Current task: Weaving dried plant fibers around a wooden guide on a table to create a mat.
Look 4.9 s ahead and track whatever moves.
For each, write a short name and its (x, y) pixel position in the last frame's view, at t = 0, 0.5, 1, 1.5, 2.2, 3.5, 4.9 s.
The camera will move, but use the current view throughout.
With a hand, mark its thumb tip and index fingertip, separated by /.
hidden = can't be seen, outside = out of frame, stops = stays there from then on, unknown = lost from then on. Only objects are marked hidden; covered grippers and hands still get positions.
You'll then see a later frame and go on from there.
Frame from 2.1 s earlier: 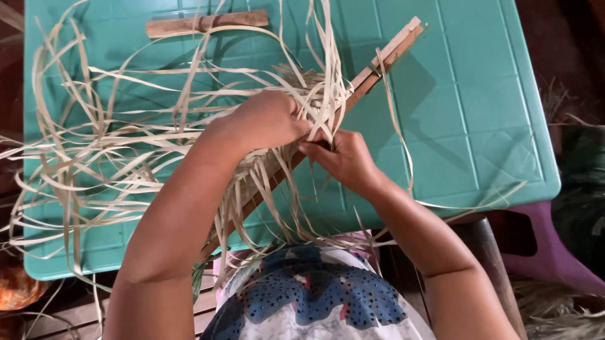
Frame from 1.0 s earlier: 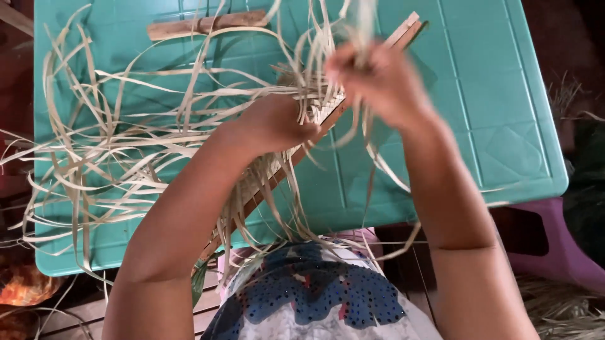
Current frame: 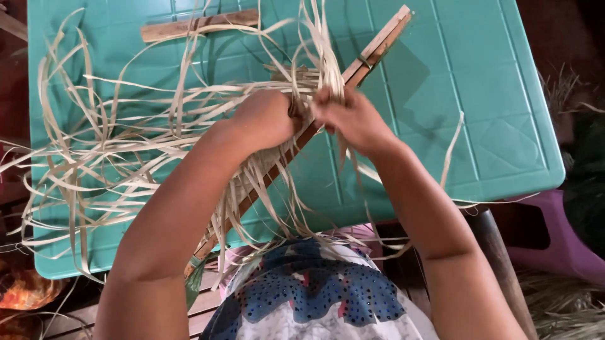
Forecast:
woven fiber mat on wooden guide: (265, 159) (263, 159) (263, 159) (263, 160) (259, 155) (251, 171) (266, 136)
bunch of pale dried fiber strips: (333, 83) (344, 101) (439, 59) (410, 127) (287, 23) (309, 27) (309, 27)
left hand: (293, 118)/(274, 126) (304, 116)/(278, 131) (298, 118)/(274, 119) (301, 117)/(283, 122) (303, 103)/(279, 108) (276, 141)/(269, 128) (329, 173)/(324, 177)
right hand: (317, 114)/(314, 111) (304, 133)/(312, 122) (413, 64)/(426, 27) (364, 178)/(364, 156) outside/(310, 9) (297, 112)/(302, 110) (77, 36)/(110, 56)

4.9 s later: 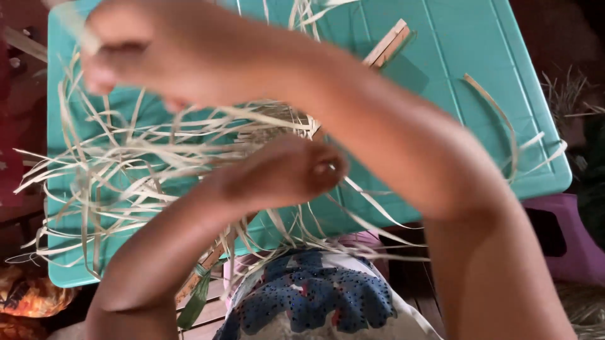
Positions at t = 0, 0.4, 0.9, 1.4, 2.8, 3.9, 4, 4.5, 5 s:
woven fiber mat on wooden guide: (269, 146) (273, 173) (270, 166) (269, 164) (265, 169) (269, 168) stops
bunch of pale dried fiber strips: (304, 19) (304, 19) (304, 19) (304, 19) (304, 19) (345, 73) (329, 80) (319, 84) (397, 127)
left hand: (331, 181)/(326, 185) (283, 134)/(284, 133) (282, 131)/(277, 139) (277, 130)/(276, 138) (278, 126)/(268, 143) (283, 130)/(277, 141) (285, 127)/(280, 139) (290, 123)/(279, 138) (286, 121)/(271, 135)
right hand: (97, 63)/(125, 79) (290, 98)/(312, 102) (311, 123)/(308, 117) (288, 123)/(286, 116) (352, 228)/(346, 228) (325, 48)/(329, 59) (321, 75)/(322, 80) (300, 112)/(310, 120) (345, 121)/(337, 121)

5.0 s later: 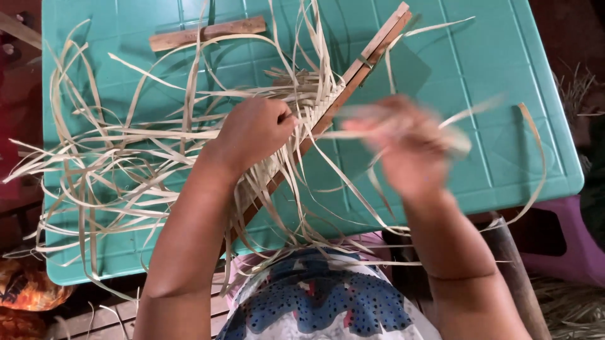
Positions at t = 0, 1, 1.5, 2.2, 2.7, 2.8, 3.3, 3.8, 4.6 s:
woven fiber mat on wooden guide: (271, 164) (273, 165) (272, 165) (277, 163) (276, 168) (278, 166) (283, 160) (283, 162) (277, 165)
bunch of pale dried fiber strips: (406, 127) (358, 77) (330, 85) (413, 102) (338, 90) (339, 84) (341, 90) (347, 83) (402, 136)
left hand: (289, 119)/(273, 134) (292, 123)/(273, 133) (296, 119)/(274, 131) (302, 117)/(284, 131) (310, 122)/(288, 133) (306, 121)/(285, 132) (309, 117)/(285, 129) (305, 116)/(287, 128) (306, 116)/(295, 130)
right hand: (352, 121)/(343, 120) (339, 38)/(340, 48) (304, 104)/(309, 111) (364, 118)/(357, 124) (319, 103)/(324, 125) (318, 83)/(327, 109) (329, 113)/(333, 110) (323, 99)/(326, 98) (376, 160)/(367, 157)

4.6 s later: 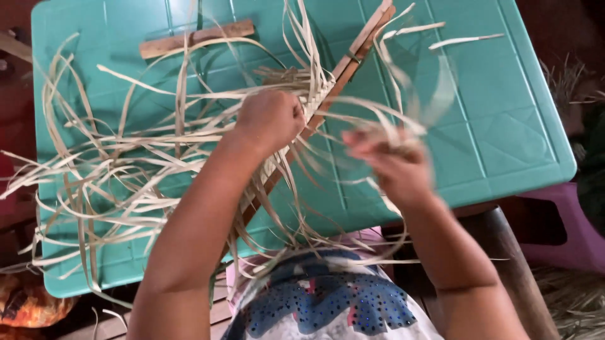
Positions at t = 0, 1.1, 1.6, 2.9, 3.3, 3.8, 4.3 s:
woven fiber mat on wooden guide: (270, 162) (272, 167) (269, 163) (256, 156) (244, 157) (268, 149) (270, 152)
bunch of pale dried fiber strips: (392, 127) hidden (443, 94) (305, 41) (292, 31) (295, 29) (298, 27)
left hand: (297, 112)/(286, 127) (301, 115)/(281, 125) (297, 112)/(277, 124) (292, 42)/(283, 51) (244, 80)/(228, 47) (303, 58)/(300, 74) (308, 47)/(287, 72)

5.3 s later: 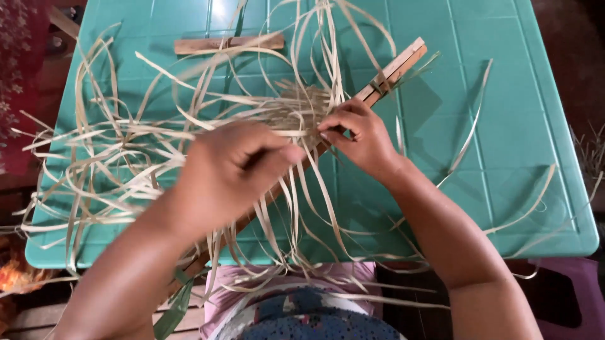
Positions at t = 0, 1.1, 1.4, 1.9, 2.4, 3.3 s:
woven fiber mat on wooden guide: (274, 170) (269, 165) (265, 169) (263, 167) (261, 168) (255, 174)
left hand: (294, 148)/(283, 156) (287, 133)/(285, 137) (288, 136)/(285, 141) (284, 132)/(283, 137) (280, 130)/(280, 141) (280, 130)/(264, 146)
right hand: (322, 134)/(319, 127) (323, 131)/(316, 123) (321, 138)/(316, 127) (316, 132)/(314, 127) (312, 133)/(314, 127) (293, 146)/(295, 140)

